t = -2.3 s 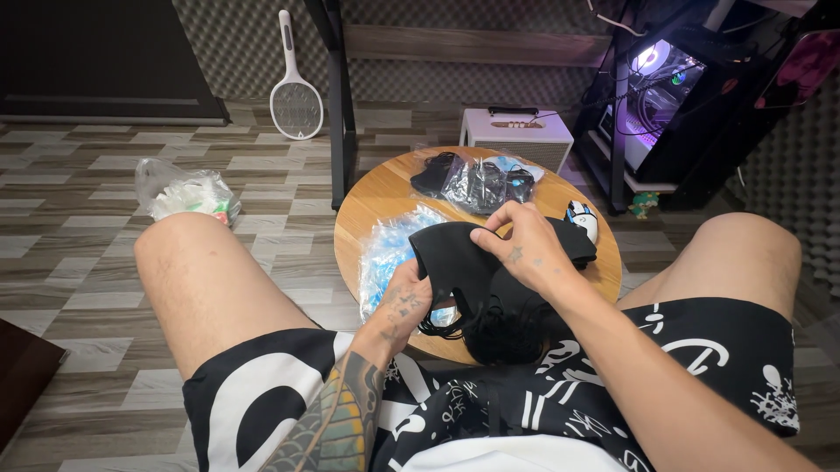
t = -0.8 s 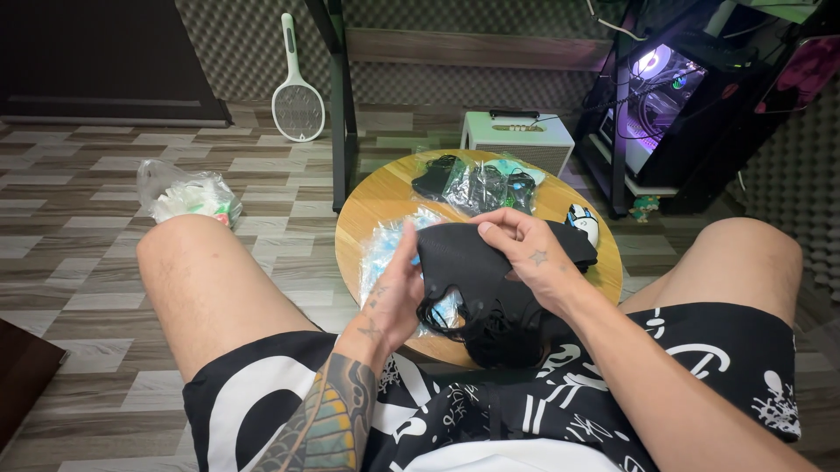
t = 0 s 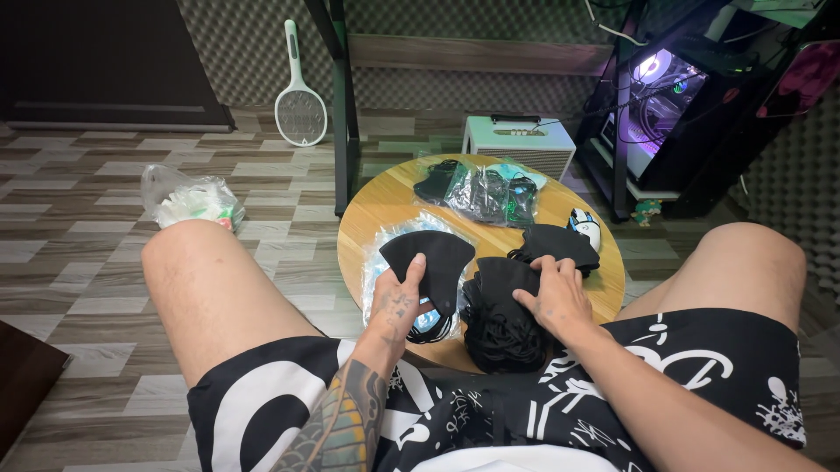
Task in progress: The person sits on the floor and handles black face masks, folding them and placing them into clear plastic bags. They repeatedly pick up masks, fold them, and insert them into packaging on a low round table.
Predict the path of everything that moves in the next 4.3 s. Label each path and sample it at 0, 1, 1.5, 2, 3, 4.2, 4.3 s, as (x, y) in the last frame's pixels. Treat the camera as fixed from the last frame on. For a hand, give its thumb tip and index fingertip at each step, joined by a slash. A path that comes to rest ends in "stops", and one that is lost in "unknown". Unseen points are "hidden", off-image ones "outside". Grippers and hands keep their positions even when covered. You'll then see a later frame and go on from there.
stack of black face masks: (430, 262) (425, 260) (454, 272) (458, 274) (467, 274) (434, 263) (431, 261)
black face mask: (505, 286) (509, 250) (460, 264) (462, 268) hidden hidden hidden
left hand: (421, 254)/(424, 267) (417, 251)/(415, 264) (474, 252)/(477, 273) (458, 236)/(465, 269) (445, 236)/(462, 252) (423, 251)/(424, 259) (421, 250)/(422, 260)
right hand: (520, 294)/(537, 269) (535, 221)/(536, 211) (485, 248)/(494, 241) (484, 247)/(489, 229) (490, 236)/(479, 238) (538, 262)/(540, 255) (545, 248)/(546, 243)

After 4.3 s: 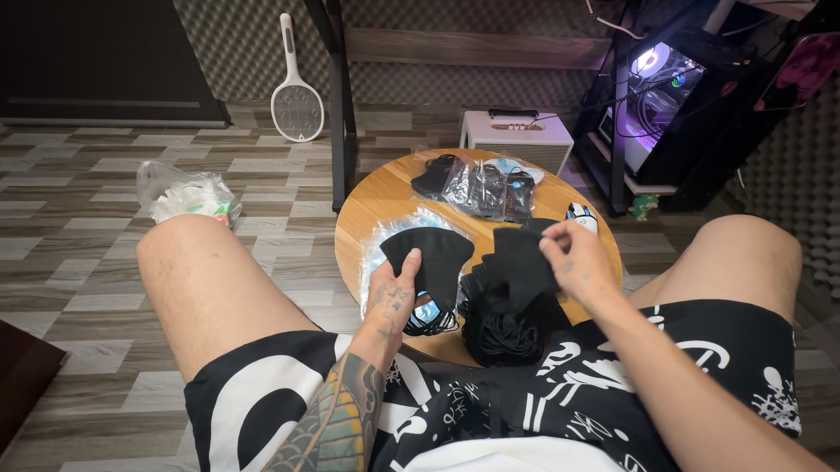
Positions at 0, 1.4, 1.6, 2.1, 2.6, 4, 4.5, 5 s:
stack of black face masks: (430, 257) (460, 274) (463, 272) (468, 275) (469, 273) (439, 257) (441, 257) (433, 255)
black face mask: (525, 261) (466, 268) (467, 268) hidden hidden hidden hidden hidden
black face mask: hidden hidden hidden hidden hidden (507, 280) (524, 264) (530, 253)
left hand: (421, 246)/(421, 255) (470, 251)/(476, 274) (460, 233)/(465, 263) (450, 239)/(466, 253) (425, 231)/(442, 227) (435, 248)/(437, 259) (434, 249)/(437, 259) (426, 248)/(428, 259)
right hand: (544, 244)/(545, 239) (484, 245)/(490, 235) (481, 248)/(488, 238) (484, 237)/(477, 237) (487, 241)/(478, 246) (518, 288)/(537, 261) (525, 286)/(548, 258) (554, 233)/(550, 225)

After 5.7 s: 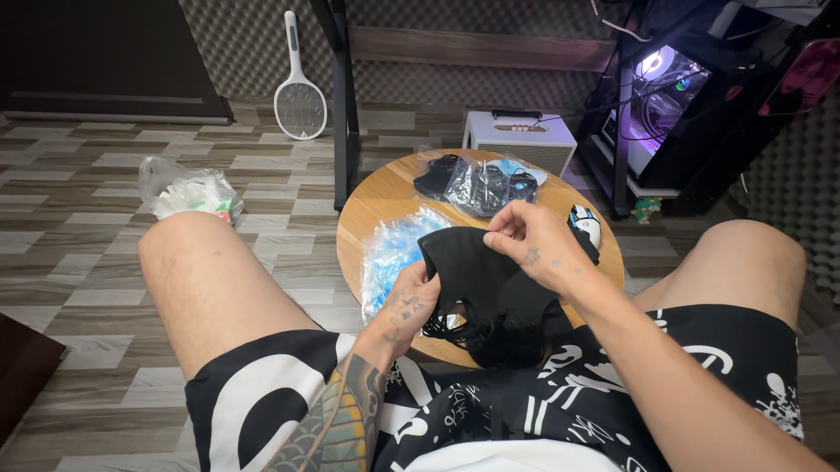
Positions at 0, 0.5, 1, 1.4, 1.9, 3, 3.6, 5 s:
stack of black face masks: (462, 270) (465, 273) (472, 270) (467, 267) (445, 260) (444, 260) (430, 256) (465, 273)
black face mask: hidden hidden hidden hidden (506, 286) (513, 275) (521, 227) (468, 269)
left hand: (474, 252)/(479, 272) (462, 233)/(470, 257) (425, 223)/(447, 221) (416, 215)/(449, 218) (438, 251)/(438, 266) (440, 250)/(435, 256) (424, 248)/(421, 257) (462, 244)/(471, 265)
right hand: (489, 244)/(489, 233) (487, 244)/(487, 234) (495, 232)/(485, 239) (491, 235)/(478, 240) (511, 250)/(515, 250) (543, 268)/(547, 262) (543, 209)/(541, 198) (486, 231)/(479, 230)

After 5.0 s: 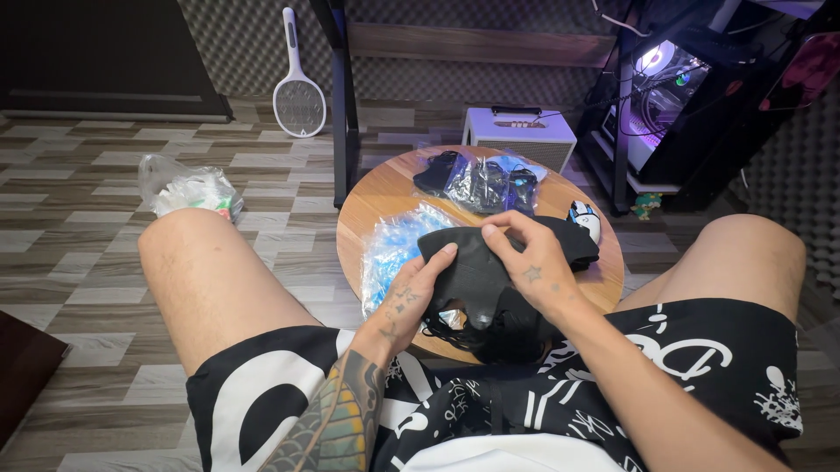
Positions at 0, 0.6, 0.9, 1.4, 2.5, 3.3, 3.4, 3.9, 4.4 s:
stack of black face masks: (466, 269) (471, 272) (476, 276) (501, 254) (535, 244) (562, 228) (565, 223) (576, 218) (659, 80)
clear plastic bag: hidden hidden (408, 252) (408, 252) (425, 218) (509, 195) (509, 194) (506, 190) (536, 162)
left hand: (462, 241)/(472, 261) (424, 222)/(447, 219) (468, 252)/(478, 267) (462, 254)/(459, 259) (438, 212)/(432, 207) (471, 168)/(481, 131) (474, 170)/(487, 129) (480, 171)/(486, 144) (522, 156)/(540, 107)
right hand: (487, 227)/(479, 226) (489, 241)/(482, 246) (491, 234)/(486, 236) (489, 249)/(510, 269) (539, 231)/(531, 251) (559, 228)/(552, 213) (564, 226)/(557, 208) (579, 219)/(571, 207) (648, 88)/(655, 51)

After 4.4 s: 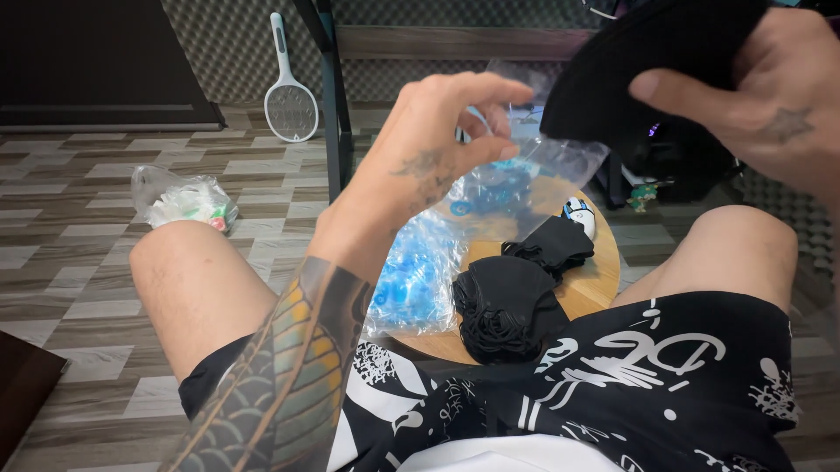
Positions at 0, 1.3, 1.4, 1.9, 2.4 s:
stack of black face masks: (650, 72) (553, 165) (550, 154) (534, 180) (541, 177)
clear plastic bag: (528, 157) (541, 158) (527, 134) (549, 173) (570, 177)
left hand: (515, 152)/(531, 103) (529, 63)/outside (511, 120)/(460, 58) (552, 174)/(545, 152) (546, 181)/(551, 182)
right hand: (639, 81)/(645, 44) (585, 162)/(581, 201) (587, 158)/(569, 183) (580, 172)/(583, 131) (588, 172)/(588, 135)

